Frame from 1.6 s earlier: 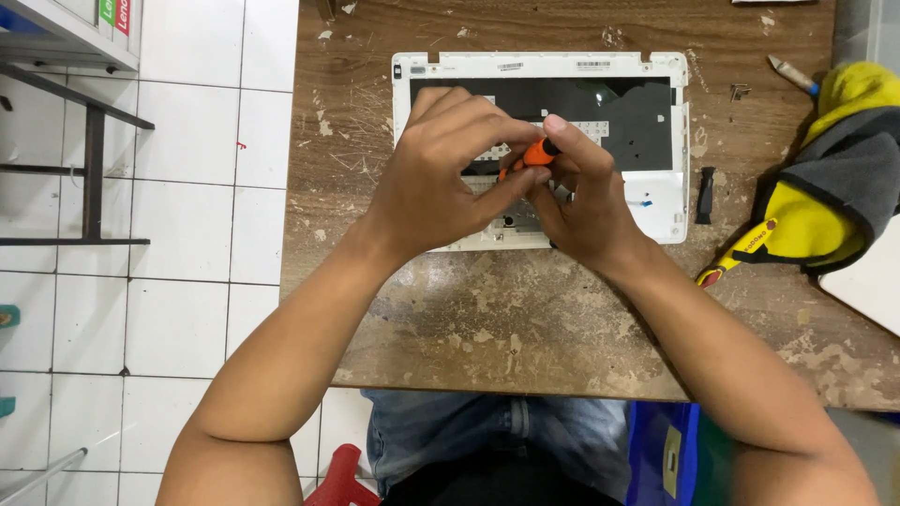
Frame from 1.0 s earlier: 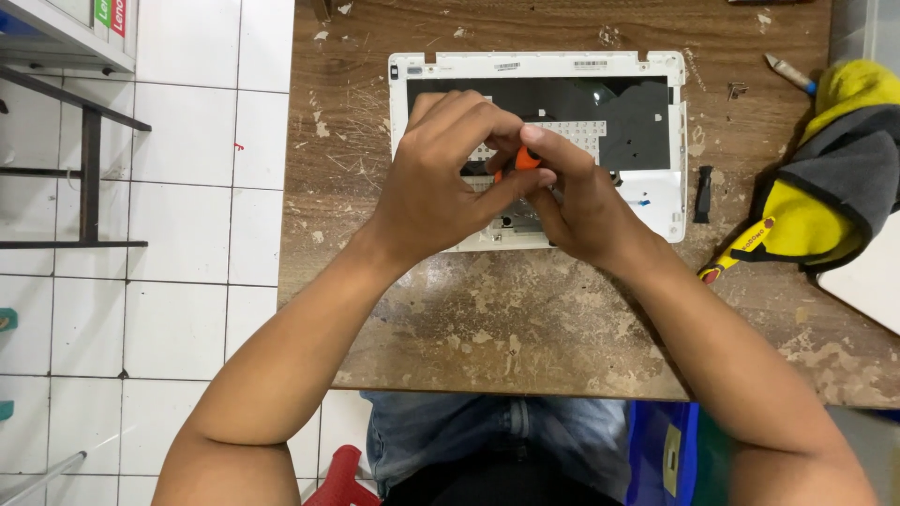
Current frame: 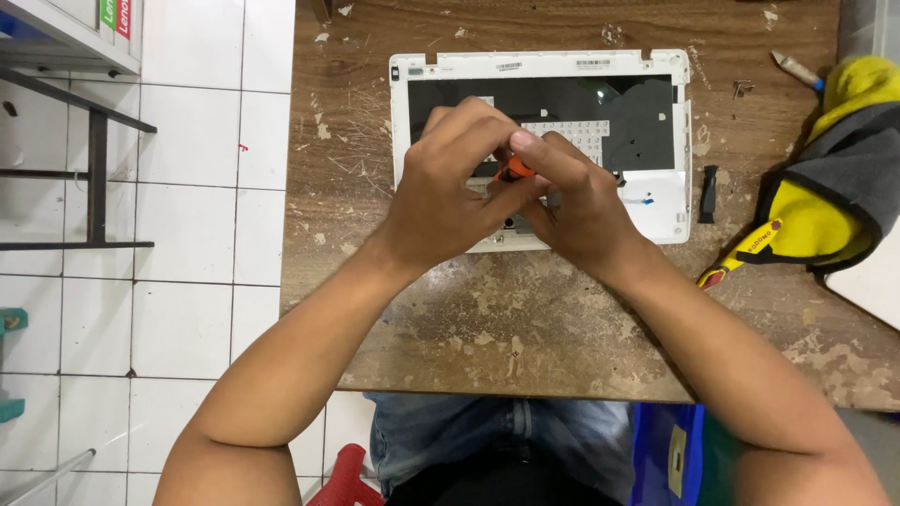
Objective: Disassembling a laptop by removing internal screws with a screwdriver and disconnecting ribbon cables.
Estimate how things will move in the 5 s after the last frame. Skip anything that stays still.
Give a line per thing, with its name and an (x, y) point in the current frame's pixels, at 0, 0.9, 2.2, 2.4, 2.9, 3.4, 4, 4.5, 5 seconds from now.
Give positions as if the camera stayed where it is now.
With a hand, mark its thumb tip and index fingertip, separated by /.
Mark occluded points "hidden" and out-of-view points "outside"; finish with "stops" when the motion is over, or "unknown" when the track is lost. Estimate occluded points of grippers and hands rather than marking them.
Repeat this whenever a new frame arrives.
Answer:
orange and black screwdriver: (517, 167) (518, 164) (525, 155) (527, 168) (544, 178) (628, 141) (720, 152) (696, 154) (698, 153)
white laptop keyboard case: (541, 148) (541, 148) (541, 148) (541, 148) (556, 148) (550, 149) (551, 144) (560, 141) (560, 141)
dark flat ribbon cable: hidden hidden hidden hidden hidden (572, 216) (572, 216) (575, 226) (571, 189)
left hand: (548, 170)/(524, 156) (551, 185)/(540, 171) (551, 172)/(539, 158) (563, 182)/(542, 167) (509, 143)/(535, 136) (500, 186)/(520, 157) (528, 180)/(537, 155) (580, 269)/(591, 208) (575, 205)/(567, 200)
right hand: (511, 182)/(522, 147) (512, 185)/(519, 148) (511, 173)/(516, 111) (517, 185)/(520, 133) (531, 192)/(537, 141) (604, 162)/(681, 92) (685, 178)/(762, 113) (667, 180)/(735, 120) (666, 175)/(741, 121)

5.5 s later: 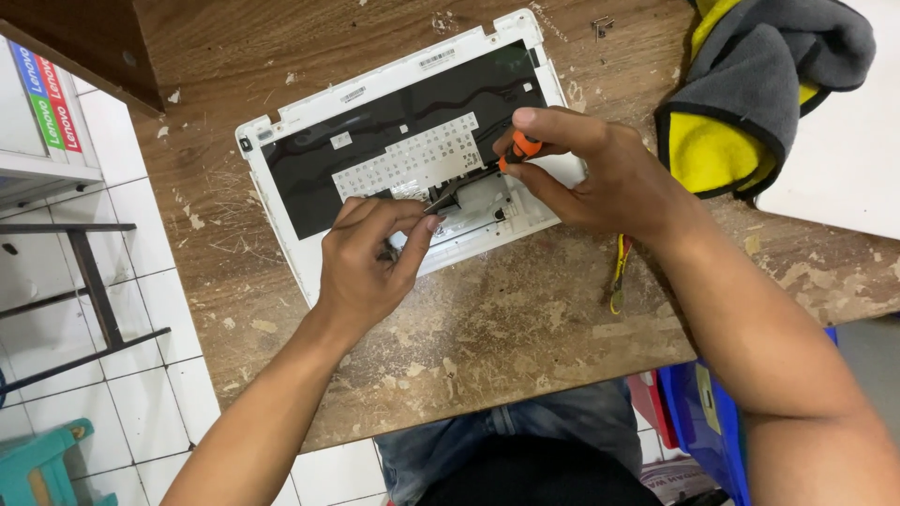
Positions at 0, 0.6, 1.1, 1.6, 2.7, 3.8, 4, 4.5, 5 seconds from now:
orange and black screwdriver: (520, 146) (519, 147) (519, 148) (518, 147) (526, 149) (515, 163) (510, 168) (517, 157) (529, 142)
dark flat ribbon cable: (442, 201) (436, 164) (420, 137) (420, 136) (425, 132) (425, 132) (425, 132) hidden hidden
left hand: (435, 220)/(428, 214) (443, 226)/(438, 217) (466, 257)/(465, 214) (466, 255)/(464, 213) (484, 211)/(486, 163) (507, 169)/(515, 128) (536, 175)/(520, 142) (535, 158)/(520, 151) (517, 158)/(515, 119)
right hand: (514, 171)/(521, 115) (514, 170)/(518, 116) (513, 172)/(520, 116) (515, 170)/(513, 113) (514, 176)/(517, 117) (515, 186)/(497, 131) (520, 186)/(496, 140) (525, 178)/(503, 125) (522, 169)/(516, 98)

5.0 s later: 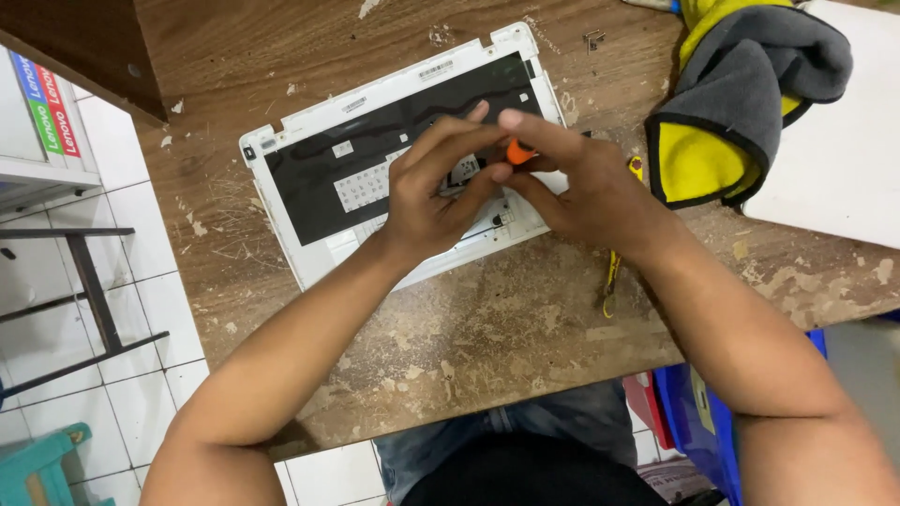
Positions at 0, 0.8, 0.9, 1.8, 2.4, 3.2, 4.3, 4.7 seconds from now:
orange and black screwdriver: (519, 152) (523, 178) (522, 177) (516, 180) (514, 182) (521, 188) (624, 105) (594, 87)
left hand: (507, 167)/(505, 130) (516, 189)/(511, 158) (523, 197)/(510, 158) (531, 191)/(521, 174) (527, 196)/(517, 172) (539, 202)/(497, 206) (518, 211)/(512, 176) (515, 209)/(504, 187)
right hand: (514, 177)/(505, 110) (520, 203)/(513, 145) (521, 201)/(513, 142) (514, 203)/(492, 143) (514, 202)/(480, 146) (536, 204)/(500, 167) (582, 128)/(696, 47) (553, 110)/(640, 34)

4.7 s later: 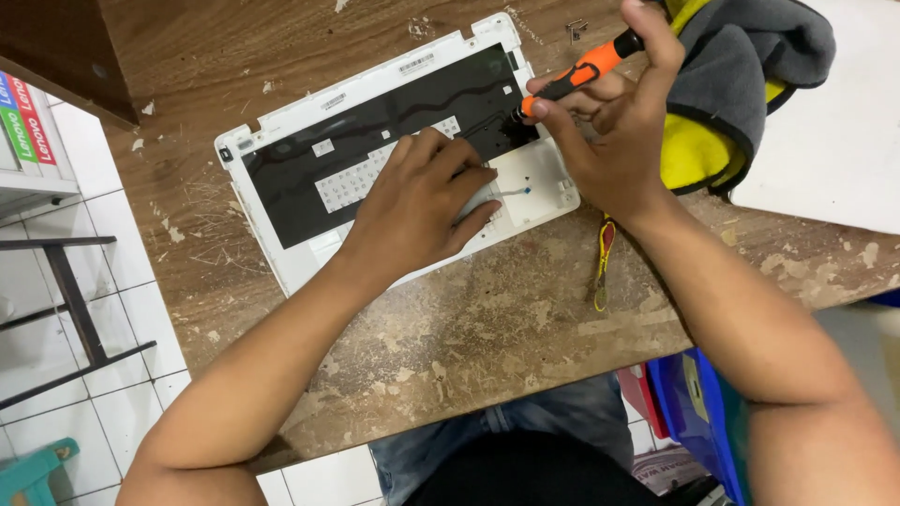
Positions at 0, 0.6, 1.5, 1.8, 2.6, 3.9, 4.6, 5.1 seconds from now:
orange and black screwdriver: (577, 77) (572, 81) (513, 176) (522, 178) (514, 182) (530, 185) (522, 201) (529, 194)
left hand: (500, 205)/(488, 182) (507, 206)/(486, 191) (447, 243)/(438, 227) (443, 240)/(435, 224) (446, 239)/(437, 232) (455, 242)/(449, 237) stops
right hand: (536, 101)/(622, 21) (530, 105)/(618, 29) (486, 200)/(549, 106) (494, 196)/(567, 104) (490, 201)/(550, 116) (500, 202)/(576, 123) (499, 213)/(566, 148) (504, 206)/(576, 139)

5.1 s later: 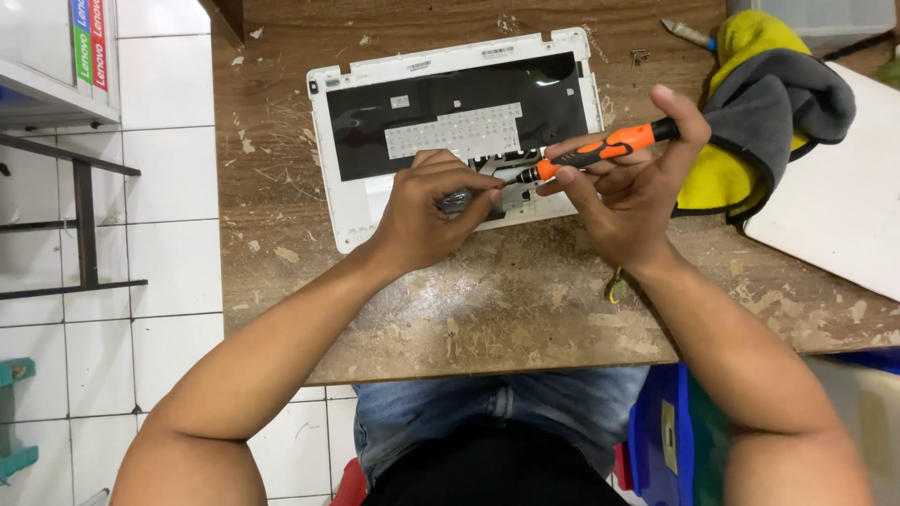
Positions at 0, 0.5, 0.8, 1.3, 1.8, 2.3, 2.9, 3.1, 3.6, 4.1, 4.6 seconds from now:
right hand: (562, 166)/(647, 103) (558, 167)/(637, 98) (557, 163)/(630, 95) (560, 157)/(621, 97) (557, 158)/(610, 99) (559, 153)/(613, 98) stops

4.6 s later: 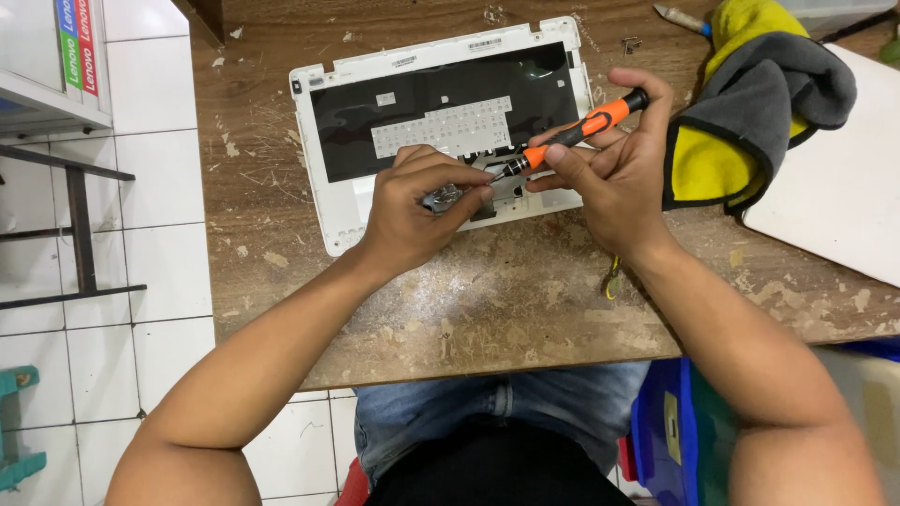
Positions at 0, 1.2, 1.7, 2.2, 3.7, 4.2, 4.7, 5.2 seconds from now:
orange and black screwdriver: (572, 135) (581, 148) (578, 145) (579, 145) (420, 168) (403, 174) (399, 179) (401, 184)
left hand: (492, 193)/(490, 180) (486, 190)/(485, 188) (483, 183)/(484, 184) (483, 185)/(484, 186) (359, 143)/(378, 121) (419, 184)/(398, 151) (420, 184)/(394, 172) (434, 207)/(394, 179)
right hand: (552, 146)/(608, 89) (548, 168)/(616, 121) (543, 165)/(611, 116) (545, 166)/(614, 114) (429, 192)/(414, 156) (429, 192)/(407, 163) (430, 194)/(404, 166) (436, 198)/(410, 175)

